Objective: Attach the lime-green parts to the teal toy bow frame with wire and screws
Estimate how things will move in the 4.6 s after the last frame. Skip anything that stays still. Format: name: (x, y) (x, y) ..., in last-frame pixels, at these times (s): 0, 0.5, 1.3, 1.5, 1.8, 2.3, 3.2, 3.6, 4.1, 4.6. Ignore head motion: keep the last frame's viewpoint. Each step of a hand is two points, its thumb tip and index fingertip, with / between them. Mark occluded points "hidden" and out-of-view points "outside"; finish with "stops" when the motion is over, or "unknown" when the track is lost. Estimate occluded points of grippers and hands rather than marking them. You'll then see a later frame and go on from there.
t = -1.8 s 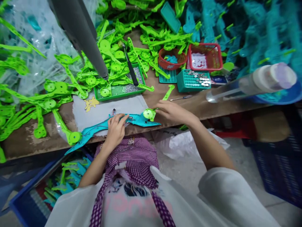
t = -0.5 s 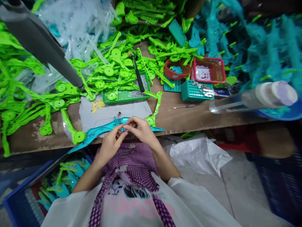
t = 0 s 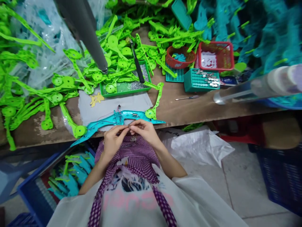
lime-green bow limb with round hub: (157, 102) (157, 102) (157, 102) (158, 101) (158, 99) (157, 98) (156, 100) (157, 100) (158, 97) (158, 96)
thin dark wire: (113, 122) (115, 115) hidden hidden hidden hidden hidden hidden hidden hidden
left hand: (127, 129)/(128, 127) (138, 117)/(139, 118) (149, 100)/(153, 98) (155, 100)/(156, 95) (158, 102)/(157, 93) (157, 103)/(159, 95) (158, 96)/(160, 97) (162, 97)/(162, 96) (159, 101)/(160, 100) (162, 102)/(165, 96)
right hand: (130, 128)/(130, 126) (141, 117)/(140, 116) (167, 89)/(166, 91) (162, 90)/(162, 91) (162, 90)/(161, 92) (159, 92)/(161, 89) (157, 93)/(160, 91) (158, 92)/(159, 91) stops

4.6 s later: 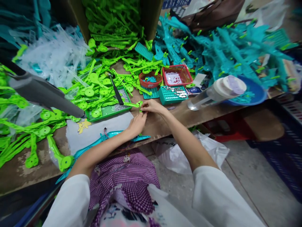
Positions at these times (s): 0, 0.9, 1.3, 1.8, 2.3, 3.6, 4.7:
lime-green bow limb with round hub: (140, 113) (140, 118) (140, 118) (141, 118) (140, 118) (142, 120) (142, 117)
left hand: (144, 118)/(147, 112) (134, 116)/(137, 115) (140, 117)/(139, 113) (138, 115)/(138, 117) (140, 119)/(140, 106) (142, 122)/(144, 111) (143, 121)/(143, 121)
right hand: (139, 110)/(141, 110) (142, 110)/(142, 111) (140, 116)/(139, 118) (141, 115)/(141, 116) (143, 110)/(143, 111) (144, 112)/(143, 111) (142, 115)/(143, 113)

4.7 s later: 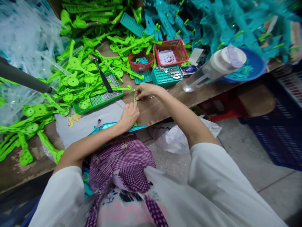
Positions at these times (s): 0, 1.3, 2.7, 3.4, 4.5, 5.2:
left hand: (135, 109)/(136, 108) (135, 111)/(136, 112) (124, 104)/(127, 104) (134, 101)/(134, 100) (134, 100)/(135, 101) (137, 100)/(138, 101)

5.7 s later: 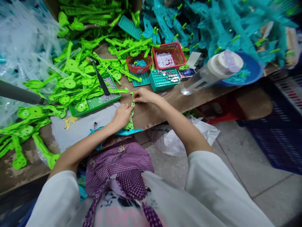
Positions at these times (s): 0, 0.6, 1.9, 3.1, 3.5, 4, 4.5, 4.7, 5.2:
left hand: (130, 111)/(133, 110) (126, 111)/(128, 106) (133, 113)/(129, 115) (131, 112)/(128, 115) (131, 112)/(129, 115) (131, 112)/(130, 109) stops

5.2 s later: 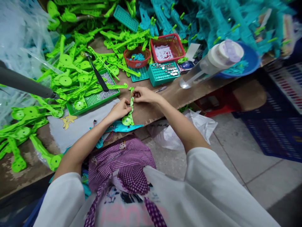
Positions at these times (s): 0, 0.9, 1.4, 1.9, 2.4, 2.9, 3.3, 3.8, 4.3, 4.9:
thin dark wire: (132, 105) (131, 104) (131, 104) (131, 107) (130, 110) (130, 113) (129, 113) stops
left hand: (131, 109)/(129, 105) (130, 109)/(130, 106) (130, 109)/(130, 106) (130, 109)/(130, 106) (128, 113)/(129, 114) (126, 123)/(131, 119) (124, 118)/(130, 117) (121, 122)/(127, 118) (123, 118)/(129, 117) (120, 119)/(128, 117)
right hand: (134, 101)/(132, 98) (132, 103)/(132, 97) (133, 99)/(131, 98) (131, 109)/(131, 98) (131, 109)/(131, 100) (132, 109)/(132, 101) (132, 110)/(132, 100) (132, 109)/(132, 100) (131, 109)/(132, 100) (129, 111)/(127, 110)

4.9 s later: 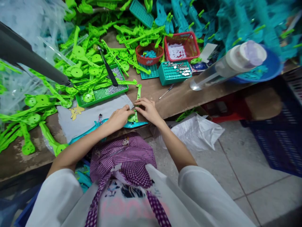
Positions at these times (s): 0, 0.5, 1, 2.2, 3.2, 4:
thin dark wire: (134, 109) (131, 110) (129, 112) stops
left hand: (127, 115)/(134, 113) (125, 118)/(128, 117) (120, 122)/(125, 118) (117, 119)/(125, 122) (120, 117)/(123, 116) (115, 114)/(118, 110)
right hand: (136, 108)/(133, 106) (135, 108)/(134, 107) (134, 111)/(134, 108) (134, 111)/(134, 108) (134, 112)/(133, 107) (147, 81)/(143, 81)

